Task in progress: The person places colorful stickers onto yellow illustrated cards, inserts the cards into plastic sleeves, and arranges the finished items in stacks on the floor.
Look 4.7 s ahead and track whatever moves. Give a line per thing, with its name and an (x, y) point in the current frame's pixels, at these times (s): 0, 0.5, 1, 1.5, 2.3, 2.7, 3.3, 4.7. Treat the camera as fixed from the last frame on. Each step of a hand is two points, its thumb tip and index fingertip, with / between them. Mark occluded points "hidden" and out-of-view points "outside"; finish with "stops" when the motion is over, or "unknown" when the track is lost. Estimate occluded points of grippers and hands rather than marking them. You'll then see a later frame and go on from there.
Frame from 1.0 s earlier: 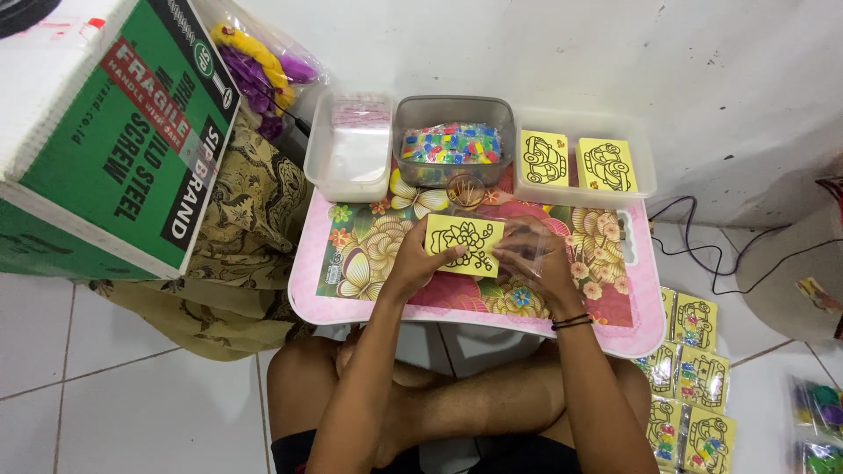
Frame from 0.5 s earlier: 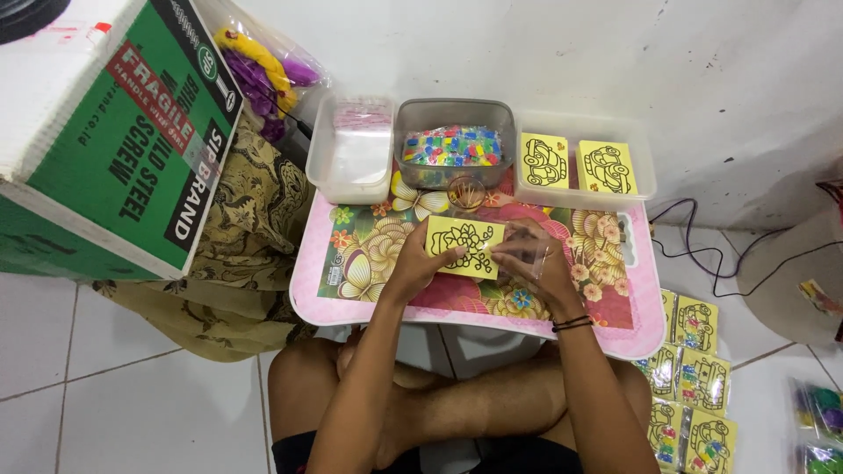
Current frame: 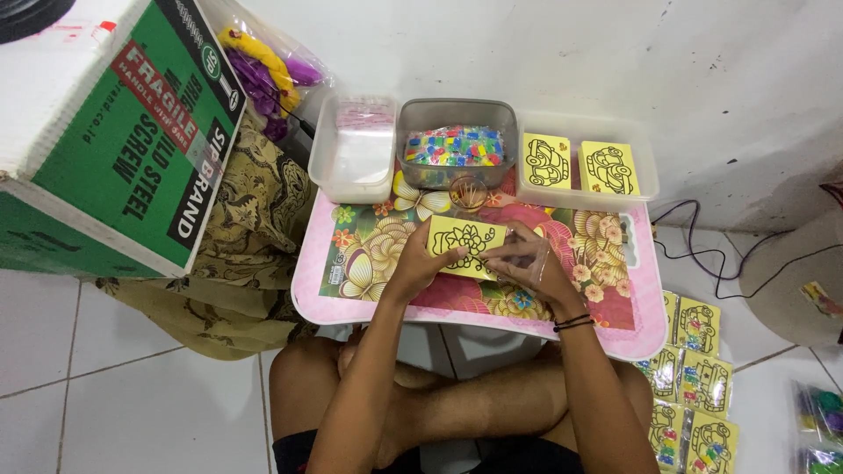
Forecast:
yellow card with grape drawing: (468, 248) (468, 247) (467, 245) (465, 246) (459, 246) (438, 232) (429, 220) (441, 232)
clear plastic sleeve: (520, 257) (519, 256) (515, 247) (510, 244) (507, 239) (479, 209) (469, 194) (481, 209)
left hand: (466, 254)/(456, 232) (467, 252)/(458, 230) (465, 251)/(456, 230) (462, 240)/(457, 229) (456, 241)/(450, 238) (426, 226)/(425, 219) (415, 216)/(418, 214) (427, 227)/(426, 223)
right hand: (489, 269)/(486, 257) (490, 265)/(483, 257) (512, 258)/(502, 249) (505, 254)/(505, 229) (551, 228)/(537, 234) (570, 202)/(555, 213) (484, 145)/(479, 142) (517, 128)/(516, 115)

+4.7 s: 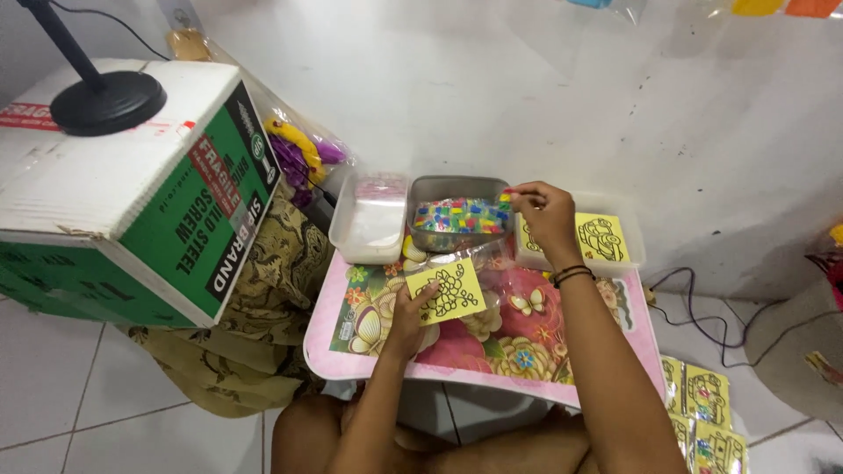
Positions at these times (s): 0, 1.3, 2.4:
yellow card with grape drawing: (445, 291) (464, 308) (469, 314)
clear plastic sleeve: (482, 270) (506, 307) (508, 316)
small colorful sticker packet: (507, 198) (485, 293) (468, 301)
left hand: (433, 286)/(432, 282) (462, 301)/(456, 302) (464, 308)/(460, 303)
right hand: (511, 200)/(510, 189) (499, 295)/(510, 282) (495, 305)/(495, 296)

